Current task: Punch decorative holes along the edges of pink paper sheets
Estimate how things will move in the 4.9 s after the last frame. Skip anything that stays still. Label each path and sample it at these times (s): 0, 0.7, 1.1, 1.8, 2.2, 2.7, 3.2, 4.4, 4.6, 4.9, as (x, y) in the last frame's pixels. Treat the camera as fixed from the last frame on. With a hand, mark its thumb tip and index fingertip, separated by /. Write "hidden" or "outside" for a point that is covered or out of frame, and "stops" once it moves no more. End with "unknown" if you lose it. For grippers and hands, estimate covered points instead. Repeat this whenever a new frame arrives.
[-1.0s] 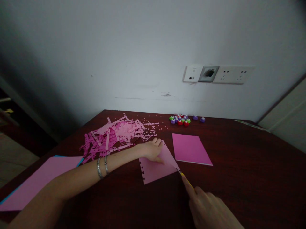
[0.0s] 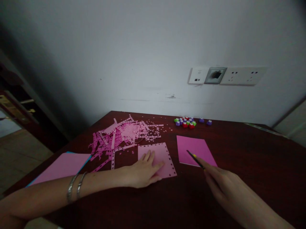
yellow utility knife: (197, 160) (186, 158) (175, 149) (172, 150) (171, 150) (171, 154) (173, 157) (177, 172) (178, 175) (178, 180)
left hand: (161, 178)/(164, 163) (159, 171)/(162, 152) (165, 158)/(165, 149) (168, 159)/(167, 147) (168, 159)/(167, 147) (168, 159)/(167, 147) (169, 160)/(167, 146) (167, 162)/(169, 149) stops
right hand: (208, 174)/(195, 155) (194, 166)/(181, 152) (178, 152)/(171, 147) (175, 154)/(170, 146) (174, 157)/(168, 150) (176, 164)/(170, 157) (179, 168)/(171, 156) (186, 190)/(174, 167) (187, 195)/(174, 171) (189, 203)/(176, 176)

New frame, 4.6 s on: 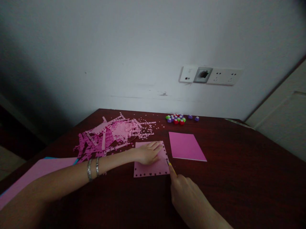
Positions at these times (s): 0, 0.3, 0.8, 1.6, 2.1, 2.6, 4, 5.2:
light pink paper sheet with punched edges: (152, 159) (152, 159) (152, 159) (151, 167) (150, 185) (150, 194) (155, 139) (158, 143)
yellow utility knife: (172, 169) (173, 174) (176, 184) (203, 167) (180, 150) (143, 141) (140, 131) (140, 131)
left hand: (161, 158)/(162, 146) (161, 158)/(163, 146) (161, 158)/(163, 146) (165, 161)/(170, 154) (154, 164)/(154, 153) (144, 171)/(144, 167) (155, 116)/(153, 118) (158, 119)/(152, 123)
right hand: (181, 187)/(169, 166) (183, 194)/(170, 170) (188, 217)/(172, 185) (205, 171)/(199, 168) (178, 150)/(176, 151) (143, 141)/(143, 140) (152, 124)/(155, 129) (155, 126)/(158, 132)

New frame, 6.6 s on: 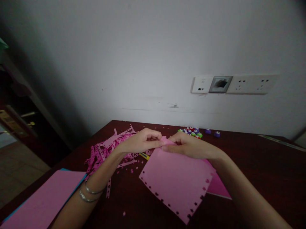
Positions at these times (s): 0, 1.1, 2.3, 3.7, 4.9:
light pink paper sheet with punched edges: (177, 178) (169, 179) (172, 160) (182, 150) (166, 164)
narrow pink paper strip: hidden (152, 163) (161, 131) (159, 130) hidden
left hand: (165, 144)/(159, 149) (169, 146)/(159, 151) (161, 135)/(156, 144) (154, 136)/(154, 138) (168, 149)/(165, 151)
right hand: (165, 150)/(175, 157) (166, 154)/(180, 160) (173, 147)/(166, 141) (183, 140)/(182, 139) (170, 146)/(169, 145)

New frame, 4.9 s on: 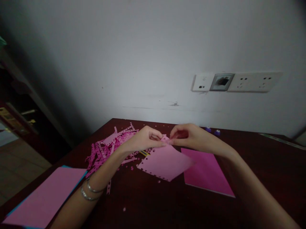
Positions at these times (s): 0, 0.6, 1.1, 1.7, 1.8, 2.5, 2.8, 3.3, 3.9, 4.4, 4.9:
light pink paper sheet with punched edges: (165, 160) (163, 169) (163, 171) (170, 162) (170, 164) (171, 172) (172, 170) (165, 174) (163, 174) (172, 162) (175, 157)
left hand: (168, 146)/(165, 148) (170, 148)/(165, 150) (168, 147)/(165, 148) (169, 139)/(167, 143) (170, 139)/(167, 144) (171, 144)/(168, 147) (170, 142)/(166, 147) (172, 142)/(168, 147) (169, 136)/(165, 140) (167, 142)/(161, 146) (159, 130)/(158, 136)
right hand: (170, 143)/(169, 142) (167, 142)/(174, 150) (170, 139)/(169, 142) (169, 148)/(176, 153) (168, 147)/(174, 153) (170, 153)/(171, 159) (170, 149)/(178, 156) (168, 151)/(183, 155) (169, 151)/(169, 153) (172, 147)/(170, 144) (174, 145)/(173, 144)

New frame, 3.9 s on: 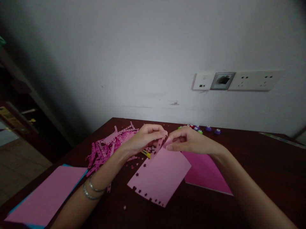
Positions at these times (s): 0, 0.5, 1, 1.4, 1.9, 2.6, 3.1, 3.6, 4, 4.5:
light pink paper sheet with punched edges: (161, 174) (171, 162) (174, 156) (176, 152) (176, 145) (178, 164) (178, 167) (178, 165) (175, 174) (172, 166)
left hand: (167, 135)/(164, 139) (166, 141)/(160, 145) (158, 129)/(157, 135) (156, 133)/(156, 138) (153, 133)/(153, 137) (170, 141)/(165, 148) (169, 142)/(165, 149) (169, 145)/(162, 150) (170, 150)/(168, 152) (168, 144)/(165, 149)
right hand: (168, 151)/(167, 153) (170, 146)/(169, 143) (173, 145)/(172, 143) (175, 140)/(172, 139) (177, 132)/(176, 131) (170, 149)/(171, 153) (171, 150)/(171, 154) (171, 149)/(172, 153) (169, 157)/(170, 158) (171, 153)/(176, 152)

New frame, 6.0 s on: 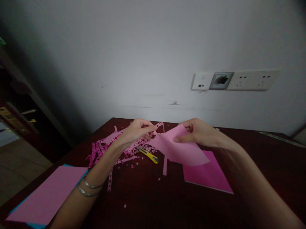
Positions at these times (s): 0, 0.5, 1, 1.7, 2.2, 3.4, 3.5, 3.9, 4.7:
light pink paper sheet with punched edges: (181, 146) (175, 143) (174, 143) (176, 140) (176, 119) (183, 168) (184, 171) (186, 177) (171, 165)
left hand: (159, 129)/(156, 134) (159, 128)/(158, 131) (157, 126)/(156, 134) (155, 127)/(155, 132) (155, 127)/(153, 131) (169, 147)/(162, 153) (170, 145)/(164, 152) stops
right hand: (176, 142)/(173, 140) (177, 143)/(169, 134) (178, 138)/(173, 135) (179, 136)/(175, 132) (187, 114)/(186, 114) (171, 150)/(168, 152) (170, 151)/(167, 154) (172, 153)/(170, 157) (171, 155)/(167, 154)

